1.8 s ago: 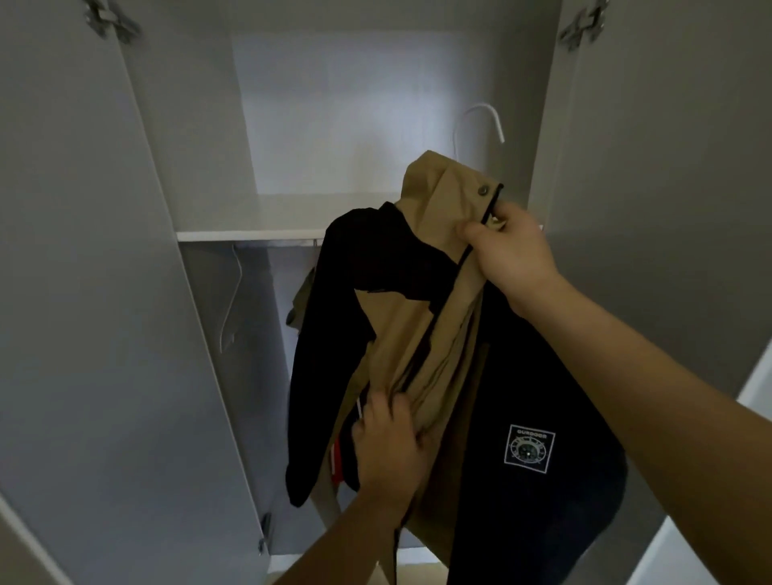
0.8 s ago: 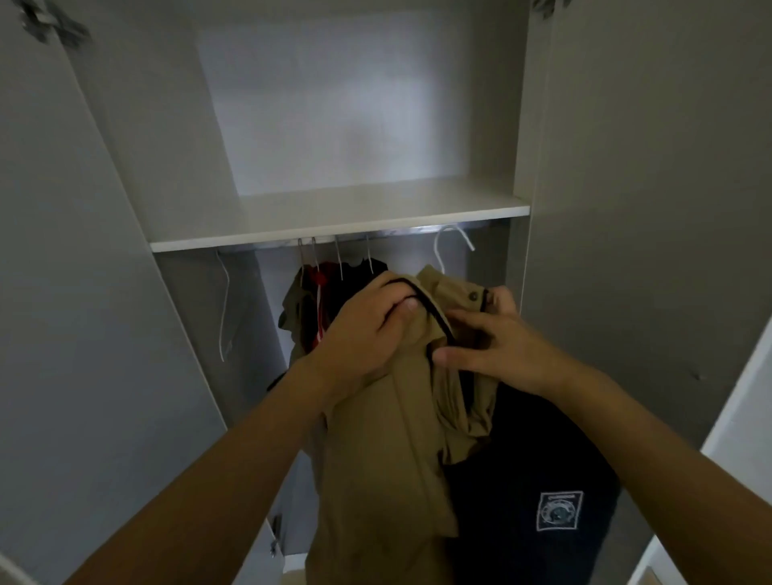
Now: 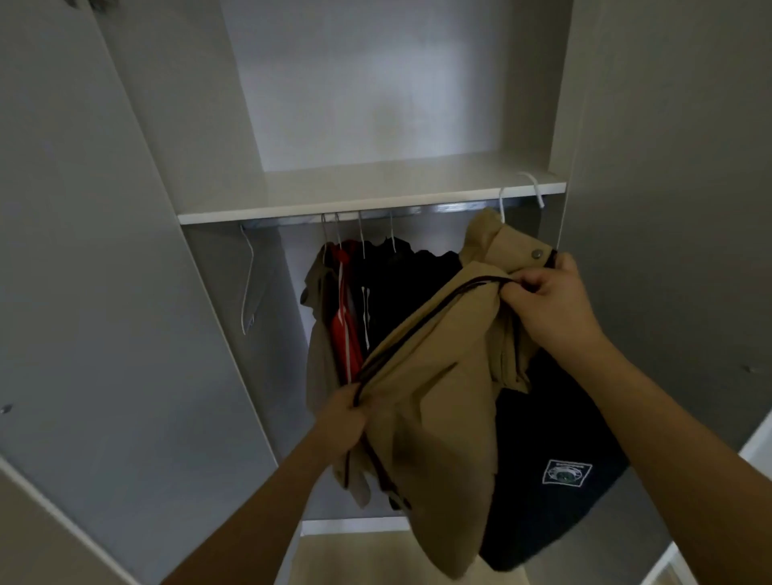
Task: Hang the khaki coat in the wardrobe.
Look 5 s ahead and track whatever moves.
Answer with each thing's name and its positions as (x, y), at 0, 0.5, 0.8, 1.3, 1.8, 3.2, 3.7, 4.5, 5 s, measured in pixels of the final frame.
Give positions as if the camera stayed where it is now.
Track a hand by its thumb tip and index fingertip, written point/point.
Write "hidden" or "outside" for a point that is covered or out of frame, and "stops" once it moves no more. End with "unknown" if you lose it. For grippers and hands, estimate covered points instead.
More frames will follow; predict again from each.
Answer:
khaki and black coat: (482, 398) (465, 392) (468, 417) (462, 440) (468, 438) (450, 499) (464, 516) (473, 548) (472, 571)
white wire hanger: (503, 220) (501, 250) (459, 284) (451, 285) (480, 302) (497, 387) (476, 396) (472, 417) (427, 403)
left hand: (375, 395)/(374, 388) (382, 284)/(417, 282) (423, 303)/(448, 301) (419, 326)/(431, 324) (360, 320)/(367, 316) (462, 400)/(471, 407) (422, 414)/(416, 400) (437, 432)/(448, 421) (443, 447)/(452, 439)
right hand: (501, 282)/(497, 296) (485, 302)/(493, 324) (474, 343)/(461, 332) (472, 339)/(487, 358) (486, 342)/(490, 361) (474, 443)/(462, 396) (488, 422)/(471, 421) (501, 439)/(482, 459) (471, 467)/(462, 498)

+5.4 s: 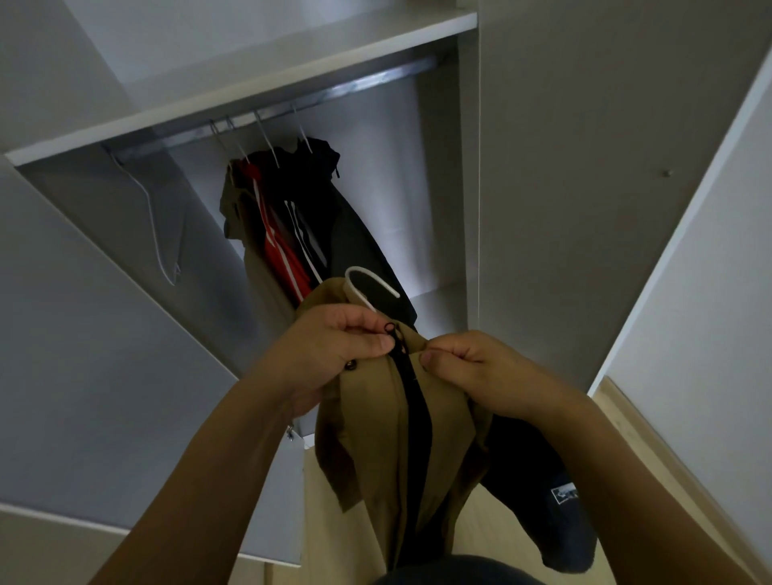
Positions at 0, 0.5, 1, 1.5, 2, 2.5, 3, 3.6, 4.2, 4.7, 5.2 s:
khaki and black coat: (428, 434) (427, 436) (426, 435) (427, 424) (434, 419) (432, 411) (426, 404) (437, 353) (416, 351) (390, 401) (396, 399)
white wire hanger: (367, 302) (363, 302) (365, 299) (359, 288) (388, 309) (392, 304) (392, 303) (407, 231) (422, 232) (381, 281) (366, 292)
left hand: (388, 343)/(399, 335) (389, 341)/(396, 338) (393, 341)/(398, 337) (401, 336)/(408, 332) (406, 336)/(411, 336) (393, 331)/(403, 319) (402, 327)/(417, 322) (394, 393)/(396, 398) (326, 299)/(349, 322) (350, 297)/(362, 327) (330, 323)/(337, 291)
right hand: (417, 351)/(422, 383) (422, 351)/(419, 380) (421, 347)/(421, 382) (422, 344)/(431, 375) (421, 334)/(426, 371) (420, 322)/(415, 356) (419, 323)/(414, 348) (419, 246)/(410, 267) (413, 258)/(428, 284) (355, 356)/(389, 357) (373, 350)/(378, 356)

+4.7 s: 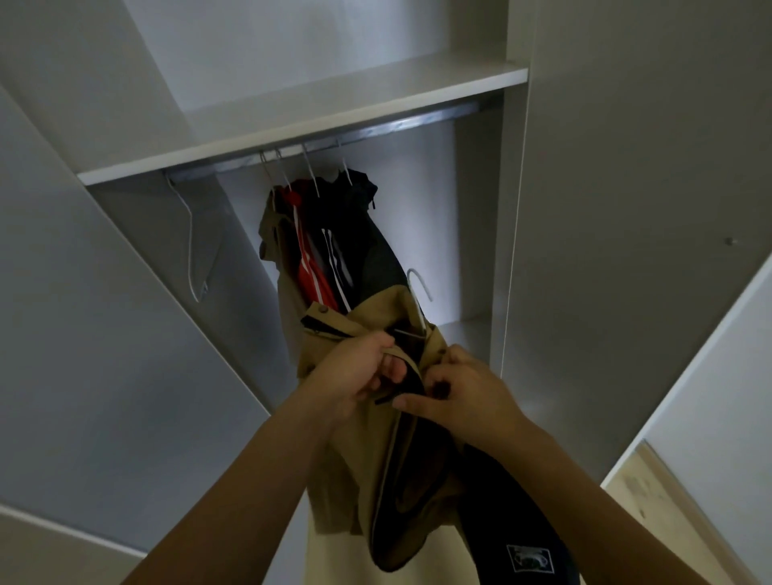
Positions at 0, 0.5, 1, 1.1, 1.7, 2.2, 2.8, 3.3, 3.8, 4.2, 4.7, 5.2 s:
khaki and black coat: (428, 452) (434, 451) (432, 472) (430, 474) (429, 468) (419, 428) (434, 414) (476, 389) (450, 397) (445, 403) (422, 415) (424, 439)
white wire hanger: (425, 326) (408, 335) (417, 356) (419, 355) (412, 351) (430, 301) (495, 260) (451, 247) (432, 259) (461, 257) (449, 279) (422, 312)
left hand: (391, 339)/(404, 372) (372, 365)/(380, 333) (412, 381)/(412, 386) (418, 382)/(419, 386) (391, 372)/(396, 385) (318, 358)/(319, 371) (344, 350)/(346, 370) (441, 322)/(429, 359) (419, 350)/(417, 314) (313, 387)/(321, 397) (298, 342)/(316, 341) (295, 333)/(302, 337)
right hand: (395, 402)/(427, 404) (411, 395)/(416, 402) (423, 404)/(431, 407) (416, 406)/(428, 411) (425, 386)/(431, 409) (434, 332)/(436, 348) (495, 288)/(499, 308) (455, 282)/(457, 297) (445, 288)/(448, 282) (462, 276)/(464, 238) (456, 332)/(458, 326) (469, 400)/(427, 351)

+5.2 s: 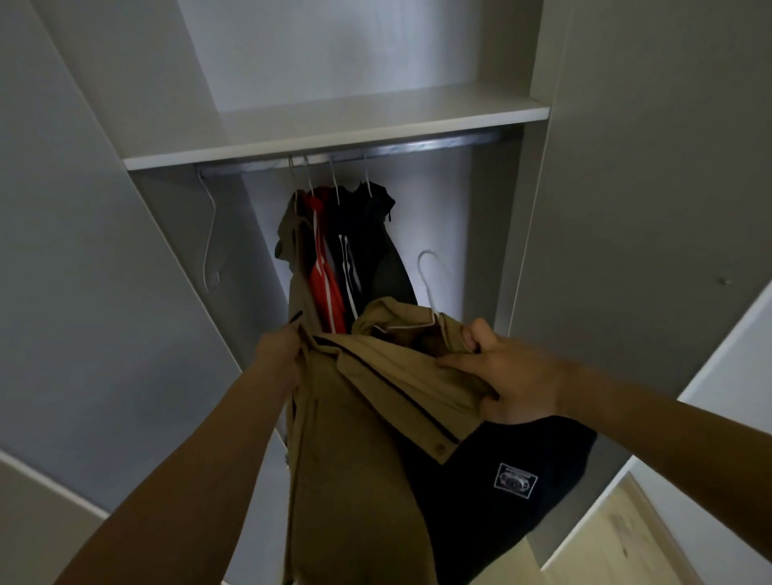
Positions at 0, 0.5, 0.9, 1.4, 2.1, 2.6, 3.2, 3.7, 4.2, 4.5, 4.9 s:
khaki and black coat: (422, 440) (429, 412) (449, 441) (428, 452) (420, 450) (404, 454) (427, 409) (433, 403) (450, 396) (451, 420) (444, 425)
white wire hanger: (433, 318) (505, 274) (466, 291) (428, 321) (397, 323) (386, 324) (394, 259) (400, 285) (435, 278) (430, 302) (423, 294)
left hand: (309, 327)/(314, 332) (364, 353)/(362, 337) (357, 385)/(364, 385) (398, 371)/(405, 361) (389, 376)/(392, 376) (386, 374)/(384, 380) (412, 371)/(397, 384) (414, 345)/(402, 345) (397, 339)/(405, 342) (423, 344)/(406, 341) (392, 336)/(396, 344)
right hand: (470, 405)/(434, 356) (480, 303)/(488, 330) (474, 349)/(449, 308) (406, 392)/(412, 388) (407, 360)/(411, 358) (409, 376)/(403, 368) (420, 316)/(430, 315) (422, 320)/(429, 318) (458, 264)/(462, 330) (434, 311)/(444, 335) (446, 333)/(436, 322)

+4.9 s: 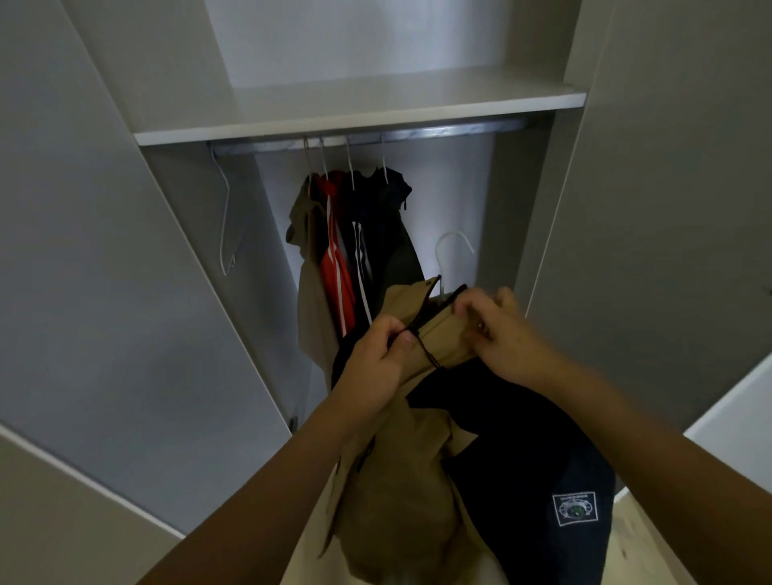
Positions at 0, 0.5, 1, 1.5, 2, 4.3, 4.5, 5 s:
khaki and black coat: (458, 428) (444, 424) (462, 438) (452, 425) (459, 404) (446, 258) (436, 243) (434, 251)
white wire hanger: (442, 289) (435, 293) (437, 299) (422, 337) (476, 303) (431, 179) (427, 165) (423, 189)
left hand: (407, 333)/(412, 341) (417, 332)/(410, 340) (425, 395)/(416, 406) (409, 309)/(410, 299) (479, 247)/(480, 283) (438, 211)/(446, 212) (435, 194)/(445, 199) (433, 224)/(428, 235)
right hand: (464, 331)/(454, 320) (441, 345)/(434, 348) (475, 323)/(473, 338) (472, 326)/(471, 318) (461, 334)/(480, 346) (448, 181)/(446, 192) (454, 164)/(446, 169) (456, 204)/(453, 212)

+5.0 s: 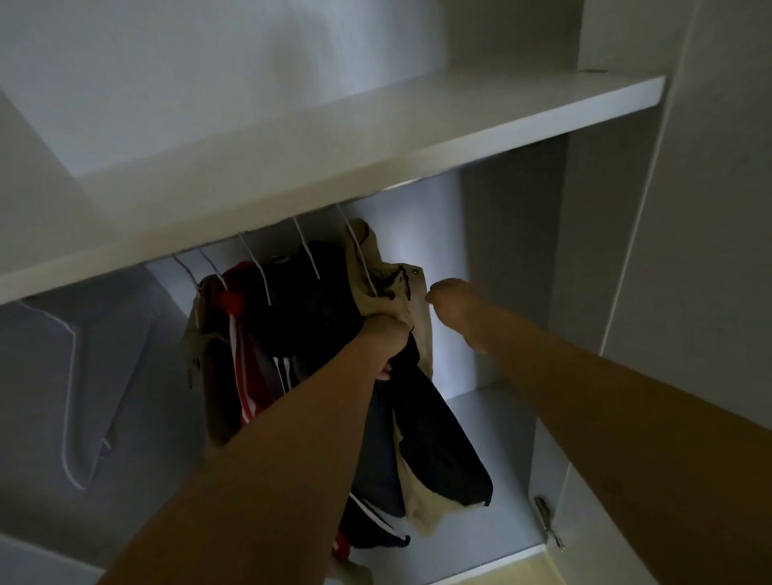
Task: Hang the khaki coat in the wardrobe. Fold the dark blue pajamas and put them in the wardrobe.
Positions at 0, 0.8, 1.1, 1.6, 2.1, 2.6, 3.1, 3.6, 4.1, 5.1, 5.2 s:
khaki and black coat: (416, 380) (408, 474) (408, 474) (408, 474) hidden hidden hidden hidden hidden hidden hidden
white wire hanger: (373, 289) (325, 281) hidden hidden hidden hidden hidden hidden hidden hidden hidden
left hand: (404, 330)/(400, 345) (530, 518)/(508, 449) outside/(637, 554) unknown
right hand: (434, 296)/(432, 304) outside/(688, 530) outside unknown

